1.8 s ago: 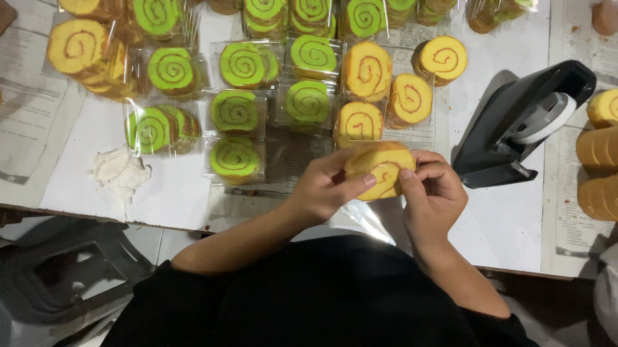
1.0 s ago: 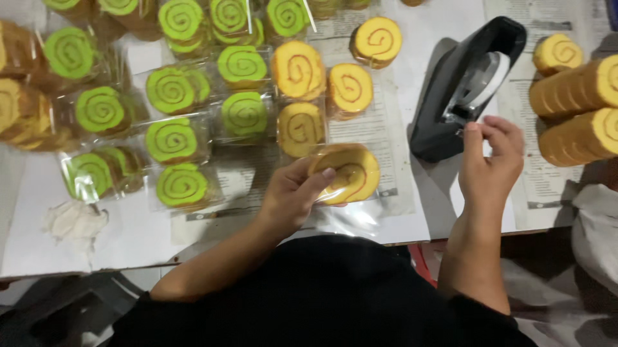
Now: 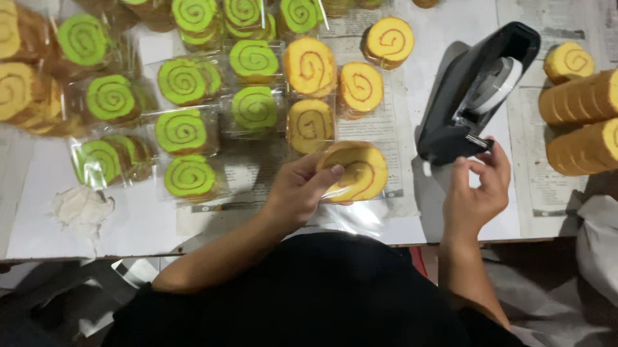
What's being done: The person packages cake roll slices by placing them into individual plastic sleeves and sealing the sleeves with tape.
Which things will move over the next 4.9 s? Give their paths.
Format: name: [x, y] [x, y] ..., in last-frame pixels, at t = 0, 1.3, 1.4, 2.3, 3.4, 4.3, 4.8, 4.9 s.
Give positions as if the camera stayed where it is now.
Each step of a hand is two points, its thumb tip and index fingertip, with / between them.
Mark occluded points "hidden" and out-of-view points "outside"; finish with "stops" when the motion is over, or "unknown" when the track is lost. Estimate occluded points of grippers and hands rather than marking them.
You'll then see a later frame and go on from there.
yellow cake roll slice in plastic sleeve: [353, 172] [347, 205] [346, 206] [363, 75] stops
yellow cake roll slice: [390, 40] [390, 40] [390, 40] [390, 40] [390, 40] [378, 34] [388, 20] [390, 6]
clear plastic sleeve: hidden hidden hidden hidden [335, 174] [311, 163] stops
left hand: [344, 164]/[348, 164] [338, 202]/[334, 212] [340, 202]/[342, 207] [279, 146]/[299, 136] [316, 140]/[333, 125] [297, 139]/[307, 101] [292, 140]/[303, 98] [285, 140]/[295, 99]
right hand: [464, 159]/[465, 164] [353, 202]/[347, 177] [352, 202]/[349, 184] [382, 104]/[388, 108] [356, 147]/[369, 149] [386, 71]/[384, 20] [379, 34]/[404, 15] [380, 28]/[408, 2]

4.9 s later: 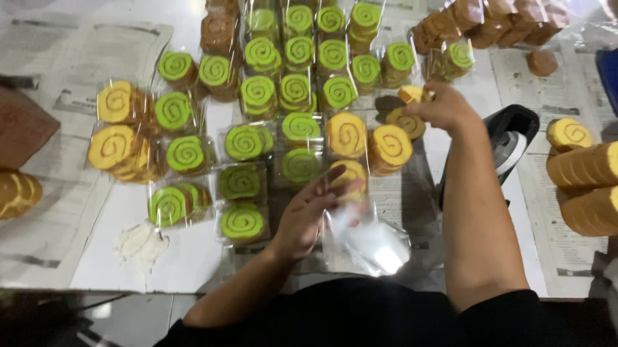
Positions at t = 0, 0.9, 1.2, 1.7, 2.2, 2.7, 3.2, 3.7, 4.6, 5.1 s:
yellow cake roll slice: [413, 94] [350, 205] [353, 210] [365, 228] [361, 236] [360, 224] [365, 219] [370, 219] [371, 221] [373, 223]
clear plastic sleeve: [353, 217] [350, 221] [353, 225] [364, 235] [363, 239] [361, 231] [363, 220] [369, 219] [370, 221] [373, 223]
left hand: [331, 200]/[339, 166] [314, 194]/[339, 188] [320, 193]/[351, 196] [330, 203]/[357, 210] [351, 217]/[363, 210] [351, 210]/[355, 196] [354, 210]/[354, 194] [361, 219]/[360, 193] [362, 222]/[361, 201] [364, 220]/[366, 201]
right hand: [406, 110]/[427, 91] [347, 248]/[370, 178] [349, 244]/[374, 184] [382, 218]/[380, 212] [389, 236]/[370, 228] [383, 265]/[385, 262] [386, 226]/[392, 228] [390, 214]/[399, 223] [388, 218]/[403, 224] [418, 222]/[425, 216]

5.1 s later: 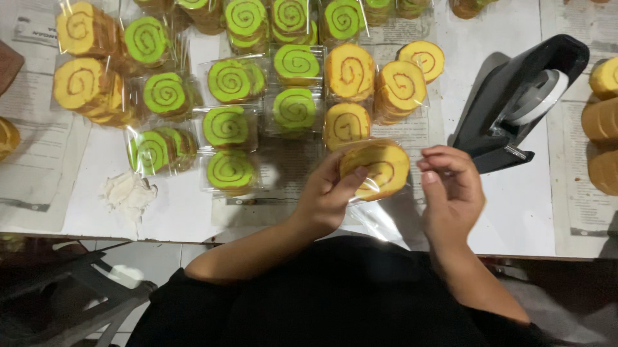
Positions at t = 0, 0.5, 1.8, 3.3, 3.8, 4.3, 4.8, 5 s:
yellow cake roll slice: [374, 170] [384, 180] [376, 193] [393, 181] [397, 185] [411, 183] [408, 182] [406, 181]
clear plastic sleeve: [374, 170] [384, 180] [376, 193] [393, 181] [397, 185] [412, 185] [408, 183] [407, 183]
left hand: [363, 166]/[367, 144] [374, 176]/[379, 148] [368, 182]/[383, 163] [382, 178]/[397, 153] [383, 178]/[396, 149] [400, 183]/[415, 156] [394, 179]/[406, 150] [392, 180]/[405, 151]
right hand: [425, 169]/[433, 163] [417, 153]/[418, 155] [403, 201]/[395, 197] [453, 187]/[448, 177] [414, 194]/[418, 178] [528, 150]/[528, 149] [514, 161]/[514, 171] [507, 165]/[500, 175]

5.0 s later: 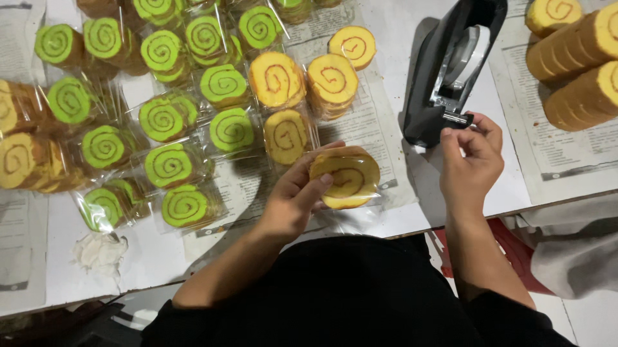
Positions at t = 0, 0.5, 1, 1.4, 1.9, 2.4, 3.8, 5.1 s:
yellow cake roll slice: [345, 177] [316, 184] [292, 200] [303, 212] [334, 172] [329, 143] [293, 165] [293, 165]
yellow cake roll slice: [351, 47] [351, 47] [351, 47] [351, 47] [351, 47] [351, 47] [351, 47] [355, 19]
clear plastic sleeve: [346, 178] [337, 177] [330, 181] [336, 196] [350, 164] [343, 137] [327, 142] [327, 142]
clear plastic sleeve: hidden hidden hidden hidden hidden hidden [299, 180] [285, 194]
left hand: [330, 179]/[340, 146] [322, 178]/[331, 149] [319, 184]/[326, 155] [327, 200]/[339, 171] [304, 166]/[312, 144] [269, 168]/[280, 142] [275, 164]/[286, 136] [229, 153]/[255, 142]
right hand: [451, 130]/[446, 143] [420, 160]/[422, 168] [331, 181]/[331, 181] [341, 196]/[345, 163] [371, 158]/[371, 146] [354, 143]/[365, 139] [324, 172]/[328, 165] [361, 17]/outside

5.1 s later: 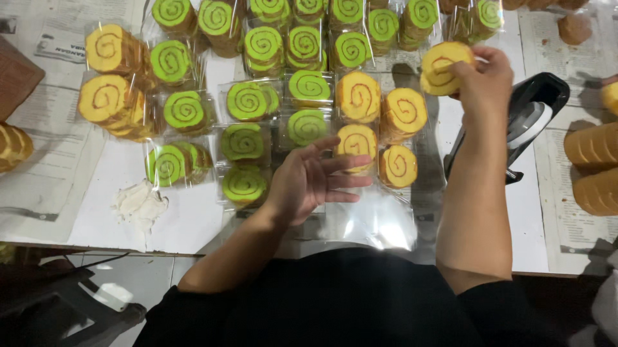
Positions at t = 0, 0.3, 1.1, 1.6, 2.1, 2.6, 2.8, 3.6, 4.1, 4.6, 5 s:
yellow cake roll slice: [447, 68] [437, 117] [373, 171] [370, 172] [381, 204] [379, 200] [379, 200] [393, 187] [392, 188] [394, 190] [409, 190]
clear plastic sleeve: [355, 198] [363, 197] [369, 186] [369, 187] [377, 206] [375, 207] [375, 206] [391, 187] [390, 188] [392, 189] [403, 190]
left hand: [319, 147]/[341, 144] [325, 147]/[348, 144] [334, 160]/[356, 138] [359, 182]/[357, 144] [370, 206]/[378, 175] [376, 186]/[382, 167] [377, 183]/[384, 170] [379, 193]/[384, 158] [381, 196]/[387, 156] [384, 196]/[386, 163] [393, 195]/[398, 164]
right hand: [455, 68]/[469, 51] [444, 128]/[458, 89] [367, 201]/[403, 148] [362, 199]/[397, 152] [403, 156]/[401, 148] [398, 202]/[384, 196] [398, 209]/[384, 196] [405, 202]/[414, 198] [406, 190]/[413, 190] [406, 190]/[426, 192] [457, 193]/[464, 190]

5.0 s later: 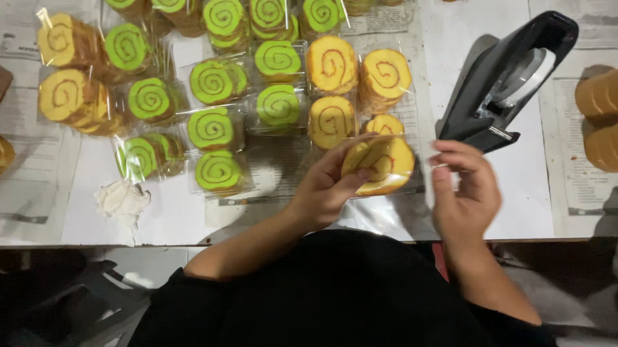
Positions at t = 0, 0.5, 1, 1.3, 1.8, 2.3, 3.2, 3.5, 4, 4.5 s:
yellow cake roll slice: [378, 165] [388, 167] [384, 167] [381, 167] [378, 171] [375, 176] [400, 147] [385, 137] [381, 141] [378, 141]
clear plastic sleeve: [378, 165] [388, 167] [384, 167] [381, 167] [378, 171] [375, 176] [400, 147] [385, 137] [381, 141] [378, 141]
left hand: [367, 170]/[371, 136] [381, 175]/[384, 142] [376, 175]/[380, 141] [373, 173]/[377, 141] [369, 178]/[376, 144] [371, 187]/[382, 151] [341, 188]/[345, 161] [331, 197]/[342, 172] [321, 191]/[335, 191] [322, 195]/[329, 193]
right hand: [434, 163]/[444, 159] [510, 122]/[501, 135] [490, 144]/[485, 156] [494, 149]/[487, 159] [380, 180]/[380, 180] [379, 188]/[408, 177] [411, 152]/[425, 139] [393, 140]/[409, 133] [407, 157]/[408, 170] [378, 144]/[390, 141]

